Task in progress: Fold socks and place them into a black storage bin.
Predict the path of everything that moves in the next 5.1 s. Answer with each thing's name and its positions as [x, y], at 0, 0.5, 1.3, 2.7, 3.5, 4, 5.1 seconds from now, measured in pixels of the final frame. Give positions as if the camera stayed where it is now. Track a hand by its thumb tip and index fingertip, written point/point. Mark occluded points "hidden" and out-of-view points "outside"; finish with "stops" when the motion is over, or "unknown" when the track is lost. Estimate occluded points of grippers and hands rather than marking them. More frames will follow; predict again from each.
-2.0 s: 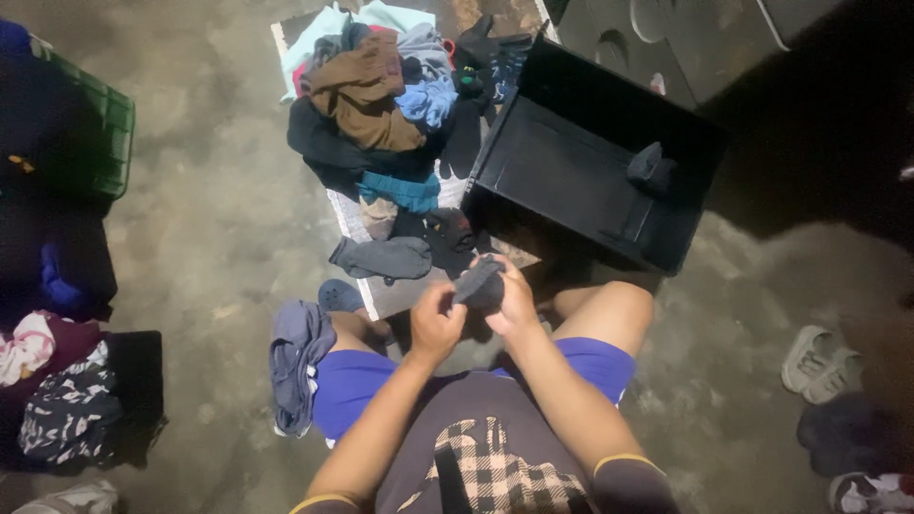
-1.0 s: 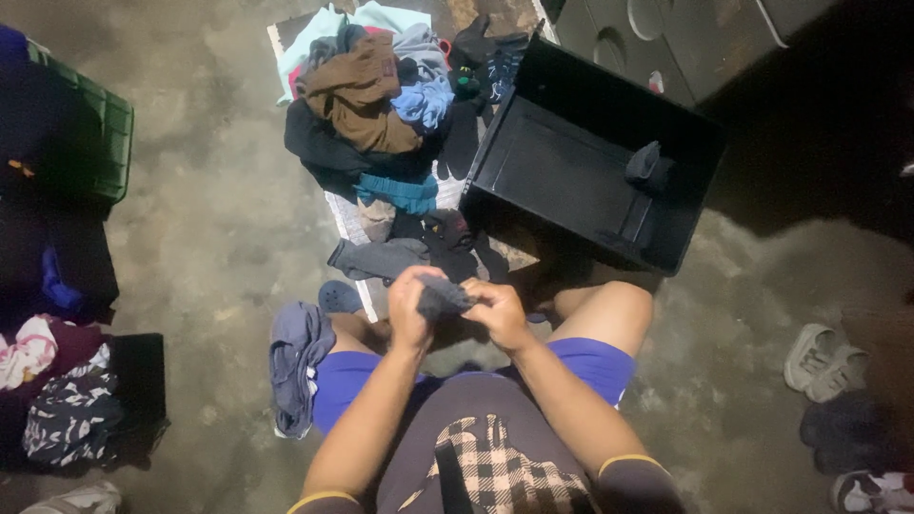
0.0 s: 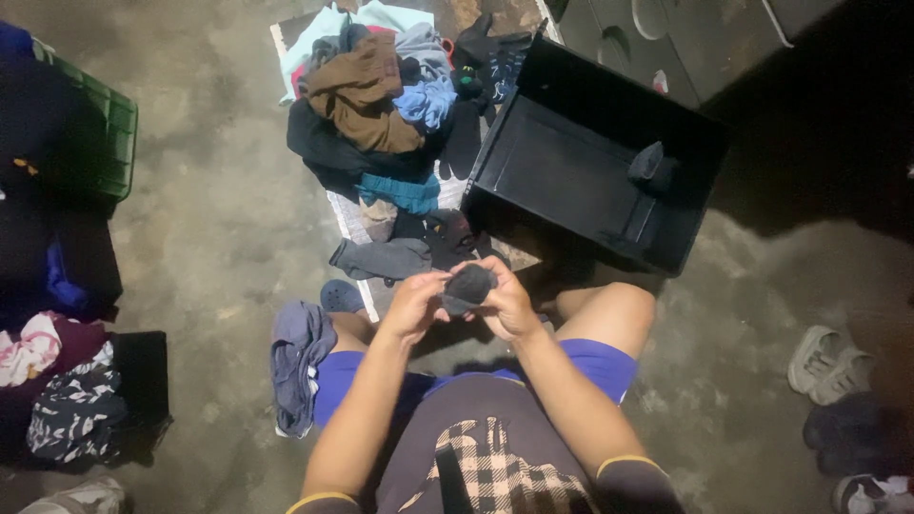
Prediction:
dark gray pair of socks: [467, 288] [478, 268] [462, 278] [458, 281] [469, 277] [498, 266] [605, 159]
left hand: [444, 281]/[457, 280] [452, 301]/[455, 286] [439, 289]/[436, 277] [457, 303]/[446, 273] [466, 288]/[459, 263] [497, 280]/[495, 259] [602, 171]/[598, 139]
right hand: [474, 288]/[472, 271] [490, 281]/[487, 250] [465, 301]/[464, 257] [467, 287]/[465, 269] [479, 276]/[477, 263] [534, 258]/[517, 245] [666, 254]/[653, 241]

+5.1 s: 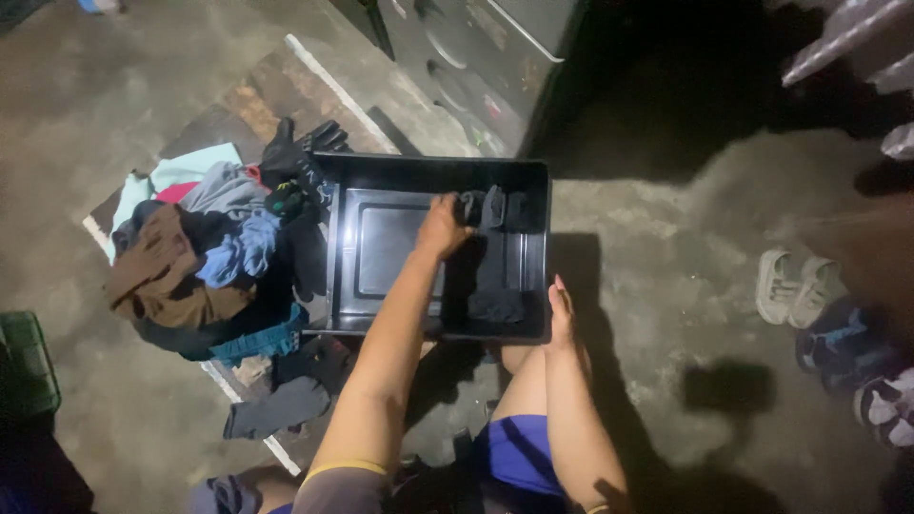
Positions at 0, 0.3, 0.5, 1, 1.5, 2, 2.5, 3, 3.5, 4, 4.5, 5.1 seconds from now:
dark gray pair of socks: [466, 208] [465, 211] [470, 215] [468, 213] [468, 211] [473, 210] [473, 210] [473, 210] [475, 216] [473, 213] [417, 311] [399, 392]
left hand: [468, 223]/[450, 192] [464, 223]/[459, 210] [473, 226]/[461, 217] [475, 227]/[464, 217] [476, 228]/[453, 225] [437, 225]/[422, 212] [272, 365]/[267, 356] [289, 419]/[281, 404] [474, 243]/[468, 226] [466, 216]/[471, 204] [411, 347]/[417, 295] [362, 446]/[364, 428]
right hand: [559, 283]/[546, 270] [560, 285]/[547, 266] [557, 288]/[542, 265] [554, 288]/[537, 267] [555, 290]/[541, 265] [566, 280]/[548, 267] [569, 277]/[539, 272] [580, 297]/[549, 274] [596, 290]/[563, 283] [585, 278]/[556, 273] [597, 321]/[590, 304] [400, 420]/[400, 381]

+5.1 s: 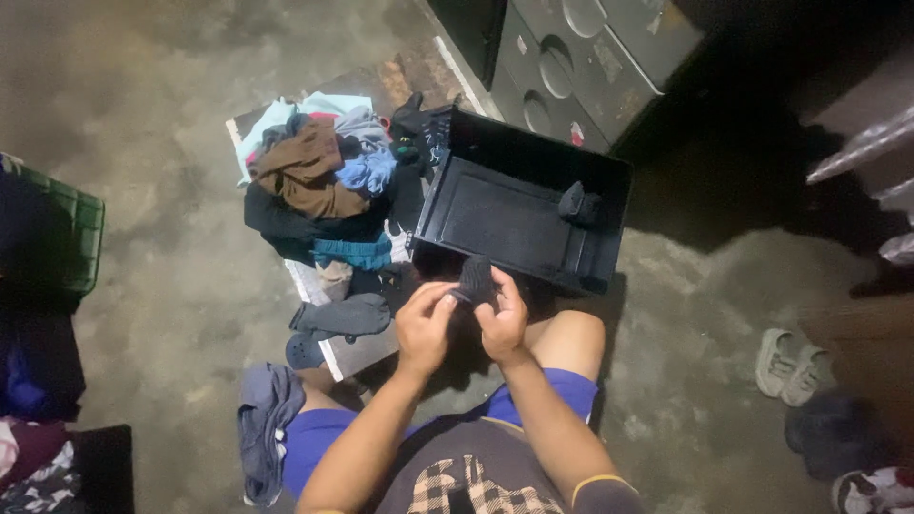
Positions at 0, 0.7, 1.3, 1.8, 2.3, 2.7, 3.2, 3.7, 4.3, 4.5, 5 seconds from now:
dark gray pair of socks: [476, 283] [437, 305] [441, 285] [426, 284] [416, 286] [405, 299] [424, 304] [440, 279] [439, 274] [438, 277] [423, 300]
left hand: [451, 299]/[456, 286] [413, 278]/[421, 284] [418, 308]/[412, 281] [432, 310]/[410, 282] [387, 296]/[392, 280] [386, 291]/[391, 285] [390, 282]/[390, 263] [402, 306]/[412, 305] [400, 324]/[392, 326] [402, 319]/[387, 338] [388, 305]/[398, 299]
right hand: [476, 301]/[485, 267] [440, 316]/[425, 296] [458, 297]/[445, 275] [448, 303]/[435, 282] [462, 290]/[462, 278] [458, 283]/[464, 266] [422, 297]/[417, 285] [462, 259]/[451, 240] [458, 264]/[449, 240] [458, 264]/[448, 241] [445, 305]/[431, 279]

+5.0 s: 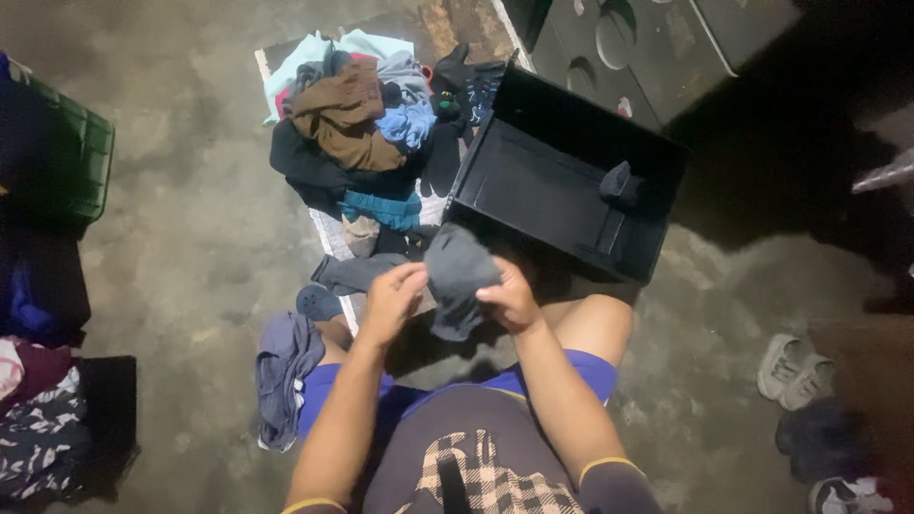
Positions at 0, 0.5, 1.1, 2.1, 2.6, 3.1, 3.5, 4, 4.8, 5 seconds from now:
dark gray pair of socks: [458, 278] [442, 267] [436, 262] [444, 274] [446, 278] [450, 265] [452, 266] [468, 273] [454, 285] [458, 287]
left hand: [422, 278]/[433, 274] [432, 276]/[436, 278] [428, 273]/[429, 281] [433, 293]/[440, 286] [435, 295]/[436, 285] [438, 299]/[446, 289] [450, 311]/[451, 302] [463, 320]/[465, 301] [434, 285]/[438, 281] [442, 297]/[446, 283]
right hand: [484, 288]/[473, 259] [457, 278]/[454, 270] [457, 272]/[450, 259] [465, 283]/[459, 277] [461, 307]/[453, 271] [460, 298]/[476, 297] [471, 298]/[464, 280] [473, 294]/[468, 276] [455, 305]/[468, 254] [455, 302]/[458, 278]

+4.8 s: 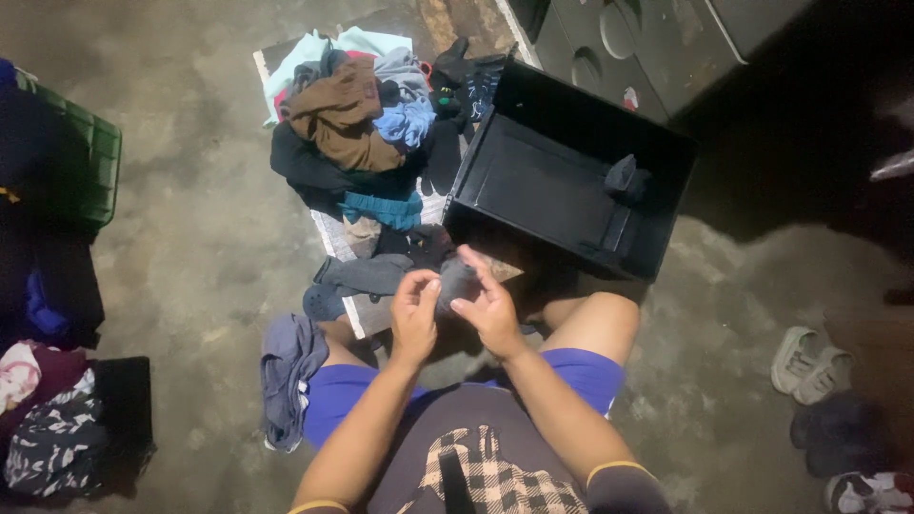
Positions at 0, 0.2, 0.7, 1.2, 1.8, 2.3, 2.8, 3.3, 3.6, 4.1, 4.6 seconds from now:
dark gray pair of socks: [456, 284] [460, 286] [456, 300] [462, 312] [441, 292] [444, 294] [460, 293] [464, 300] [464, 305] [455, 297] [457, 304]
left hand: [435, 284]/[439, 280] [443, 296]/[447, 282] [448, 307]/[443, 283] [444, 303]/[451, 276] [429, 304]/[440, 281] [437, 301]/[443, 281] [440, 303]/[444, 275] [445, 307]/[443, 299] [448, 311]/[445, 296] [455, 328]/[441, 291] [448, 317]/[440, 294]
right hand: [456, 304]/[469, 252] [457, 301]/[460, 277] [465, 303]/[467, 285] [464, 301]/[463, 290] [455, 314]/[454, 289] [474, 307]/[453, 280] [458, 309]/[466, 290] [461, 314]/[471, 295] [461, 317]/[460, 299] [471, 312]/[477, 301] [456, 338]/[467, 295]

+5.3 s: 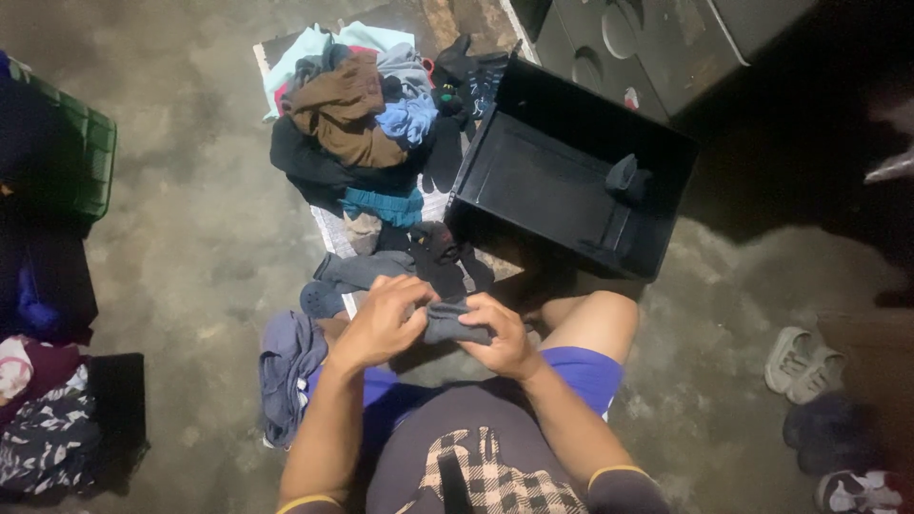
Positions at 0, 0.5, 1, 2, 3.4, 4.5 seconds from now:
dark gray pair of socks: [454, 323] [457, 321] [464, 330] [452, 303] [456, 312] [469, 293]
left hand: [421, 314]/[431, 302] [438, 326]/[433, 313] [445, 338]/[448, 317] [447, 333]/[446, 316] [452, 327]/[444, 319] [451, 316]/[438, 308]
right hand: [453, 342]/[463, 319] [460, 345]/[463, 319] [454, 345]/[463, 330] [469, 315]/[463, 291] [461, 320]/[460, 297] [476, 296]/[478, 262]

